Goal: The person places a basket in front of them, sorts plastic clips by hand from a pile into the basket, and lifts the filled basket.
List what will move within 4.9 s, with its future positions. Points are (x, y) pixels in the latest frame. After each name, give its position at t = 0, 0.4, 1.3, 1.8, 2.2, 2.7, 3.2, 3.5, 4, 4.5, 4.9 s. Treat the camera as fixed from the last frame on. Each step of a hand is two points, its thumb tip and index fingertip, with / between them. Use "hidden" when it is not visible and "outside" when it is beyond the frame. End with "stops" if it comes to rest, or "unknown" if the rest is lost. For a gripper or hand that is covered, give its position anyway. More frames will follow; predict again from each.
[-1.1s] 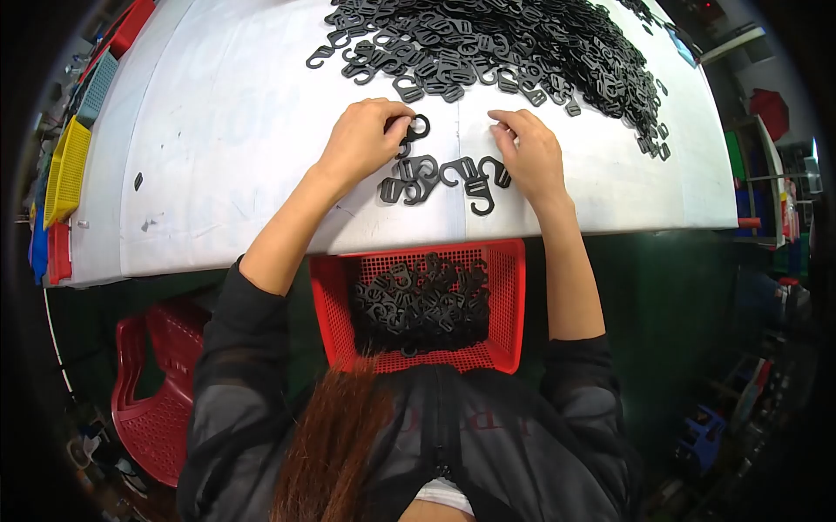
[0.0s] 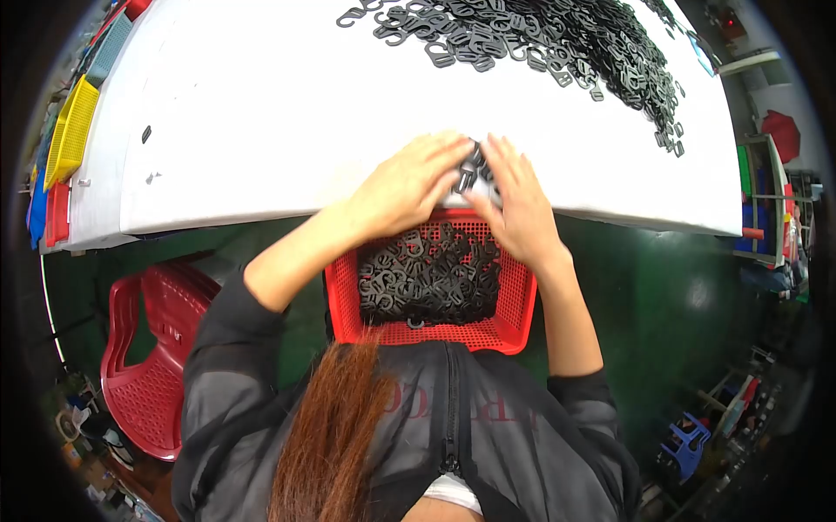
bunch of black plastic clips: hidden (477, 40) (477, 106) (485, 126) (488, 136) (488, 136) (448, 194) hidden hidden hidden hidden
bunch of black plastic clips: hidden hidden hidden hidden hidden hidden (424, 49) (425, 49) (434, 85) (428, 94) (428, 82)
left hand: (449, 170)/(467, 143) (447, 38)/(465, 19) (456, 142)/(461, 114) (475, 109)/(480, 88) (465, 102)/(466, 88) (450, 91)/(453, 86) (426, 184)/(442, 162) (398, 65)/(405, 41) (429, 69)/(422, 52) (412, 72)/(412, 61) (407, 45)/(409, 35)
right hand: (468, 193)/(489, 147) (508, 55)/(499, 28) (491, 114)/(506, 91) (500, 96)/(510, 83) (514, 103)/(515, 95) (537, 100)/(530, 93) (464, 194)/(461, 168) (452, 52)/(458, 37) (465, 49)/(468, 48) (443, 40)/(457, 40) (453, 73)/(465, 59)

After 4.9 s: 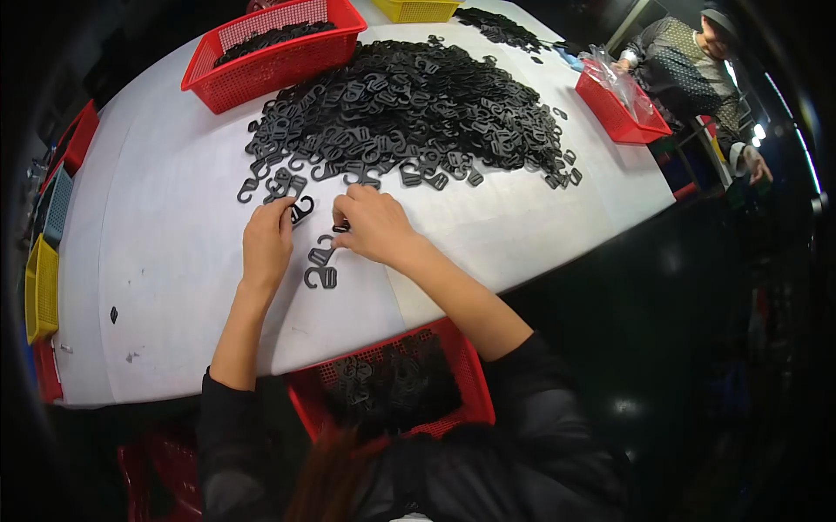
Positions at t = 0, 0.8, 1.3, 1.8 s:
red plastic basket: (392, 388) (391, 397) (469, 400) outside
left hand: (295, 214)/(295, 203) (320, 424)/(302, 400) (358, 456)/(355, 390) (179, 100)/(177, 98)
right hand: (339, 228)/(344, 212) (455, 386)/(468, 347) (623, 408)/(595, 380) outside

